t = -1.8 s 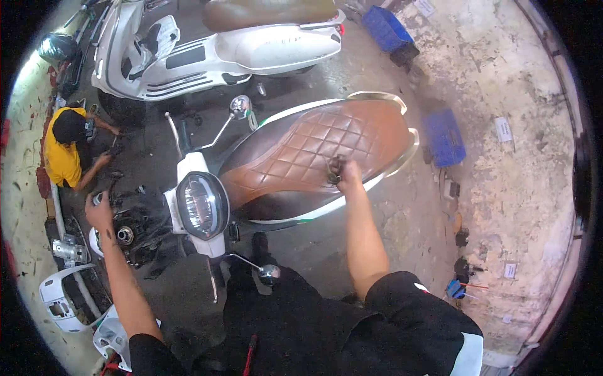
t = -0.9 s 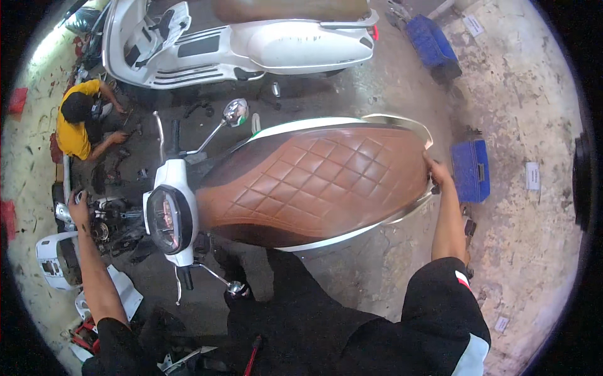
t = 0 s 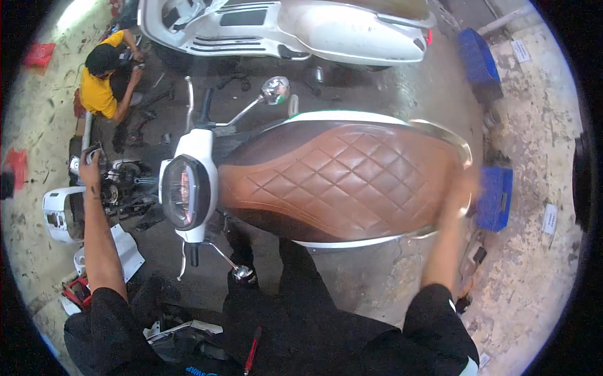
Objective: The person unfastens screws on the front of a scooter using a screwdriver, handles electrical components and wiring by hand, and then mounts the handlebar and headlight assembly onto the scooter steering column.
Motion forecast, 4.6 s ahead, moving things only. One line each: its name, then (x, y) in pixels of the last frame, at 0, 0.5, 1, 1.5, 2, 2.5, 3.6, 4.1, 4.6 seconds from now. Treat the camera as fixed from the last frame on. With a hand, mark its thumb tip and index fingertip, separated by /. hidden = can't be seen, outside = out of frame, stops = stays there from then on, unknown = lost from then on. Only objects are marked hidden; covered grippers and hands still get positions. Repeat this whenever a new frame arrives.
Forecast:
silver finned electrical module: (92, 155) (80, 170) (86, 164) (83, 167) (92, 163) (84, 165) (86, 166) stops
left hand: (97, 148)/(94, 145) (90, 159)/(85, 158) (92, 159)/(88, 155) (88, 161)/(84, 158) (98, 159)/(93, 156) (89, 159)/(86, 159) (91, 161)/(88, 158) (93, 159)/(87, 158) (95, 158)/(92, 163)
right hand: (463, 168)/(476, 173) (449, 154)/(449, 166) (444, 153)/(446, 163) (462, 145)/(466, 147) (465, 167)/(471, 172) (449, 150)/(451, 165) (455, 151)/(462, 161) (462, 159)/(465, 165) (451, 156)/(458, 160)

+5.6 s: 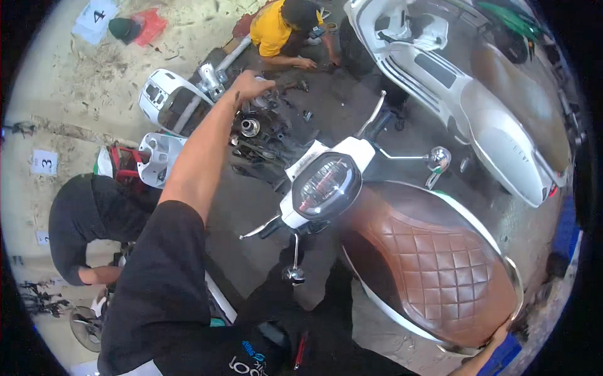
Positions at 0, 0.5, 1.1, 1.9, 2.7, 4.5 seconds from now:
silver finned electrical module: (262, 82) (250, 83) (257, 82) (259, 99) (251, 85) (259, 91)
left hand: (272, 83)/(259, 81) (260, 82)/(250, 83) (265, 77)/(260, 77) (247, 79)/(253, 88) (261, 84)/(247, 74) (202, 270)/(201, 268)
right hand: (511, 310)/(499, 318) (527, 323)/(529, 318) (427, 251)/(440, 243) (267, 90)/(268, 88) (493, 291)/(497, 291) (327, 320)/(331, 317)

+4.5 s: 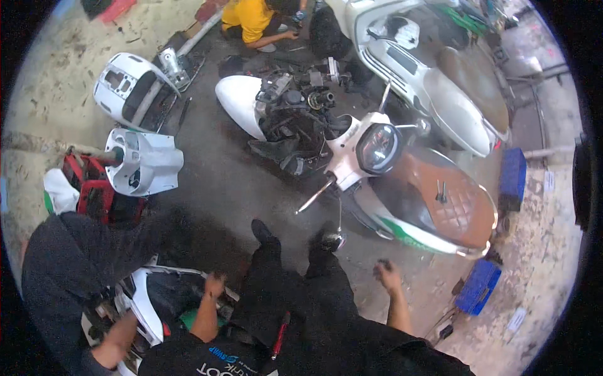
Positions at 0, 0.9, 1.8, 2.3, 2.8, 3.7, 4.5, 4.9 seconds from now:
white handlebar and headlight assembly: (371, 149) (371, 149) (371, 149) (371, 149) (371, 149) (335, 170) (356, 145) (359, 152)
left hand: (221, 273)/(216, 271) (174, 257)/(174, 253) outside unknown
right hand: (377, 263)/(376, 260) (304, 286)/(304, 286) (443, 79)/(488, 81) unknown

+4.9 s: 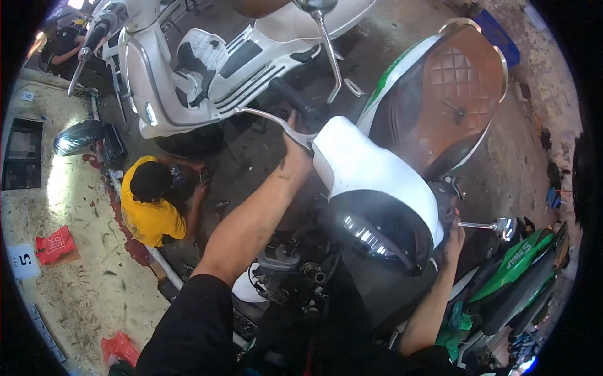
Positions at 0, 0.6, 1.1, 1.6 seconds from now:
white handlebar and headlight assembly: (379, 202) (371, 195) (364, 199) (363, 201)
left hand: (290, 108)/(317, 104) (303, 128)/(331, 126) (300, 140)/(329, 144) (312, 141)/(327, 144)
right hand: (456, 218)/(448, 212) (432, 206)/(421, 205) (416, 217)/(408, 220) (399, 263)/(382, 255)

